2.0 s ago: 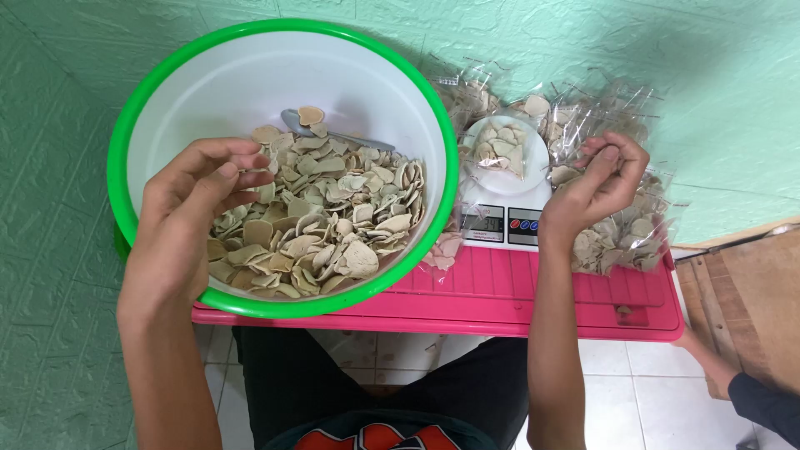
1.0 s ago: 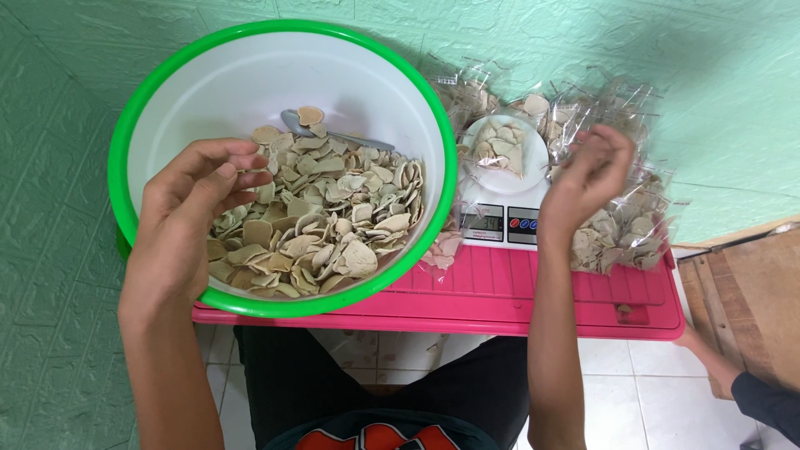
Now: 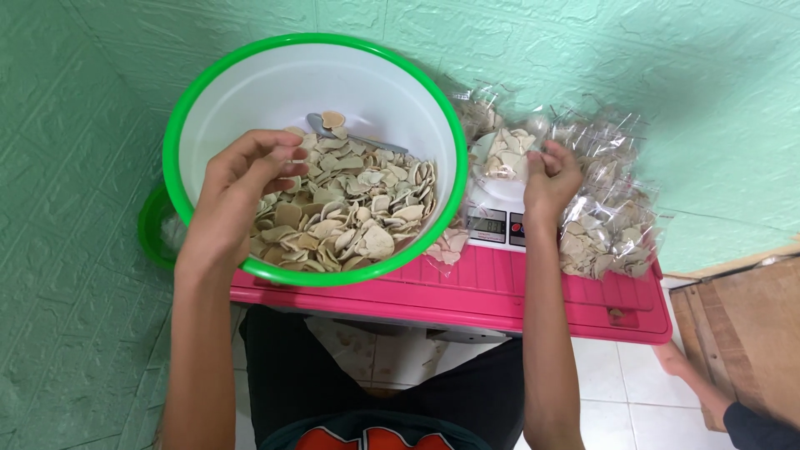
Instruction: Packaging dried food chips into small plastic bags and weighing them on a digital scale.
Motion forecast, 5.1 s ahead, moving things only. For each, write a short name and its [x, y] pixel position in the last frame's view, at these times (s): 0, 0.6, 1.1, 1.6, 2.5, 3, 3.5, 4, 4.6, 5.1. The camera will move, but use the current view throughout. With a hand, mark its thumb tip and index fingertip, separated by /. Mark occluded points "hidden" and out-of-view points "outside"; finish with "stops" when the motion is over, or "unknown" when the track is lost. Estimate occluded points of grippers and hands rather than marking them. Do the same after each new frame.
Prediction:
clear plastic bag of chips: [509, 154] [510, 123] [317, 175] [327, 191] [329, 201] [328, 209] [329, 216] [341, 221] [343, 218] [340, 182]
left hand: [286, 147]/[300, 148] [297, 161]/[309, 140] [311, 166]/[311, 142] [321, 175]/[317, 167] [310, 177]/[316, 156] [297, 191]/[307, 147] [290, 192]/[300, 144] [299, 169]/[314, 189] [289, 146]/[278, 147] [336, 205]/[332, 187]
right hand: [533, 152]/[545, 142] [545, 122]/[565, 112] [337, 158]/[334, 130] [329, 176]/[332, 189] [327, 183]/[324, 193] [328, 188]/[323, 188] [322, 190]/[328, 192] [332, 168]/[335, 199] [344, 156]/[340, 183] [368, 129]/[349, 132]

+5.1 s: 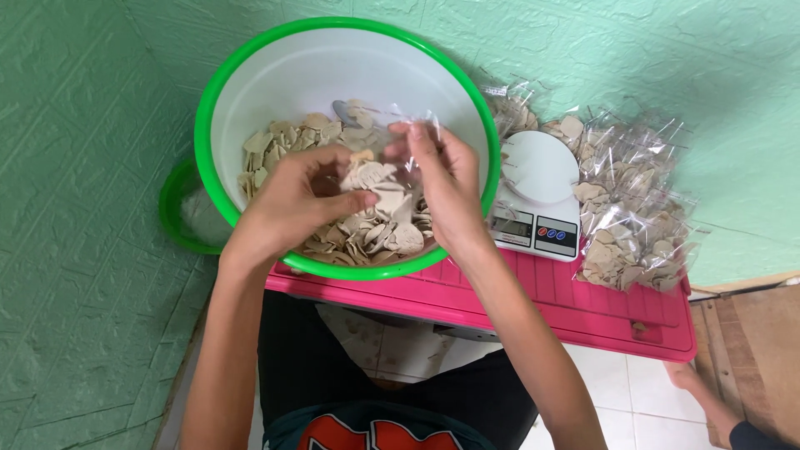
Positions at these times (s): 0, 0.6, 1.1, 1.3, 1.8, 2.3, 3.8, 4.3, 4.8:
clear plastic bag of chips: [379, 177] [418, 123] [562, 125] [551, 143] [540, 157] [544, 157] [537, 153] [569, 155] [678, 258]
left hand: [373, 201]/[370, 181] [335, 140]/[341, 129] [337, 146]/[352, 135] [342, 141]/[358, 141] [342, 142]/[357, 141] [342, 144]/[357, 142] [339, 144]/[355, 142] [337, 143]/[353, 145] [341, 147]/[356, 150]
right hand: [413, 124]/[391, 125] [412, 142]/[414, 110] [551, 136]/[564, 123] [541, 145]/[561, 144] [555, 146]/[602, 133] [600, 140]/[638, 127] [548, 144]/[596, 133] [583, 153]/[599, 134] [706, 254]/[709, 247]

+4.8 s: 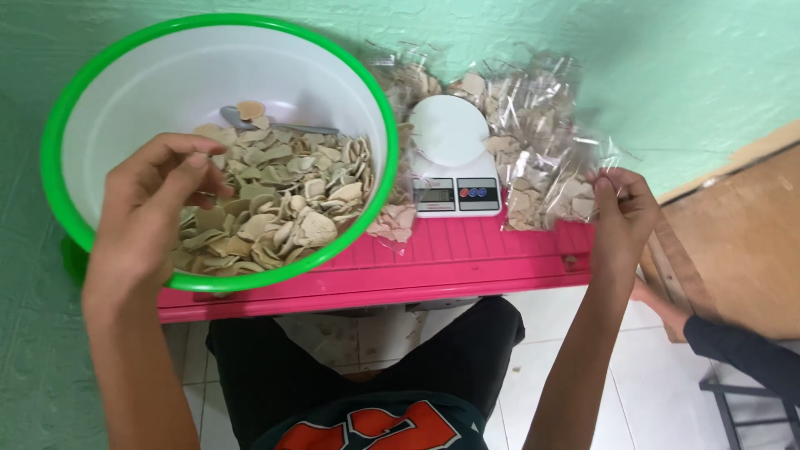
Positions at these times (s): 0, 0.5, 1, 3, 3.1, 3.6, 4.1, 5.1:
clear plastic bag of chips: [579, 190] [582, 218] [574, 225] stops
empty clear plastic bag: hidden hidden hidden hidden [97, 242] [62, 329] [251, 336] [360, 370]
left hand: [201, 156]/[222, 156] [198, 158]/[217, 152] [176, 151]/[195, 145] [140, 245]/[108, 237] [116, 247]/[63, 241] [79, 344]/[50, 347] [241, 364]/[235, 368] [366, 390]/[358, 385]
right hand: [603, 180]/[603, 173] [613, 208]/[614, 199] [642, 228]/[651, 221] [356, 278]/[359, 268] [364, 277]/[366, 266] [375, 281]/[352, 275] [318, 349]/[319, 329] [374, 358]/[370, 348]

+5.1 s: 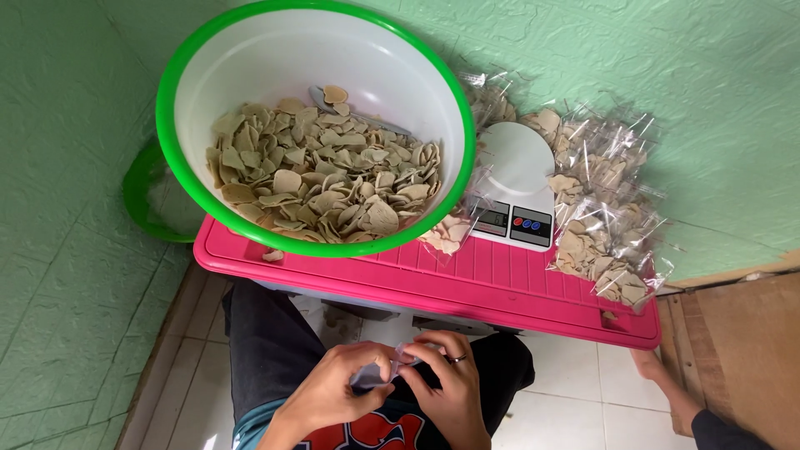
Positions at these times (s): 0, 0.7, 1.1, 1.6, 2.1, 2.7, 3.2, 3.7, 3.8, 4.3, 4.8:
empty clear plastic bag: [388, 366] [385, 354] [399, 349] [399, 344] [389, 334] [385, 336] [384, 328] [377, 336] [376, 336] [382, 335] [397, 326]
left hand: [389, 388]/[384, 380] [377, 360]/[373, 359] [381, 356]/[393, 339] [382, 363]/[409, 331] [372, 346]/[398, 314] [370, 345]/[395, 312] [372, 347]/[401, 322] [365, 349]/[393, 322] [368, 348]/[393, 318] [360, 343]/[383, 316] [367, 333]/[386, 308]
right hand: [403, 359]/[403, 348] [397, 350]/[399, 347] [429, 335]/[420, 336] [427, 321]/[428, 308] [417, 308]/[415, 306] [399, 319]/[401, 318] [400, 325]/[402, 330] [383, 363]/[391, 353] [389, 341]/[380, 338] [391, 355]/[388, 346] [380, 357]/[367, 329]

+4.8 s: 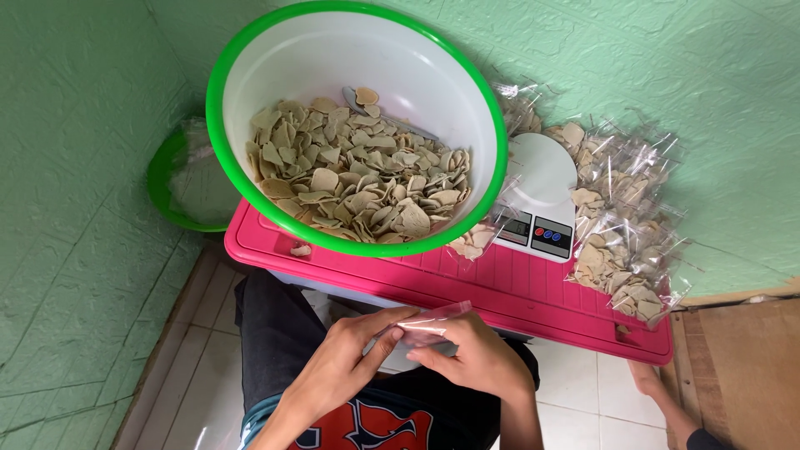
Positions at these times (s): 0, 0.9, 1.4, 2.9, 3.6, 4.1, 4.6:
empty clear plastic bag: [429, 328] [415, 346] [415, 313] [321, 160] [308, 86] stops
left hand: [403, 333]/[419, 310] [404, 381]/[462, 296] [414, 369]/[452, 273] [350, 242]/[390, 155] [344, 124]/[335, 78] stops
right hand: [409, 357]/[397, 329] [421, 381]/[401, 367] [435, 333]/[440, 331] [468, 163]/[456, 152] [414, 140]/[415, 135] [422, 144]/[424, 144] [425, 129]/[422, 133]

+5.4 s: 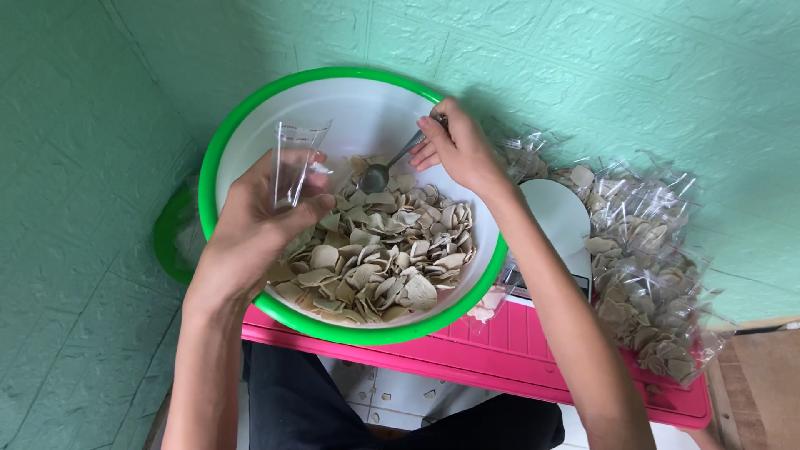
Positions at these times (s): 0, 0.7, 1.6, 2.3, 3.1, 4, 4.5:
empty clear plastic bag: [299, 165] [301, 168] [293, 161] [297, 161] [290, 200] [306, 187] [310, 194]
metal spoon: [401, 154] [410, 142] [406, 162] [416, 106] [362, 114] [381, 145] [380, 171]
left hand: [329, 200]/[324, 166] [330, 200]/[324, 172] [322, 200]/[312, 160] [314, 208]/[310, 163] [315, 221]/[331, 173] [311, 223]/[344, 193] [306, 219]/[353, 195]
right hand: [422, 120]/[428, 129] [422, 123]/[415, 137] [419, 134]/[410, 148] [462, 62]/[442, 78] [401, 65]/[384, 94] [428, 105]/[409, 114] [416, 125]/[398, 142]

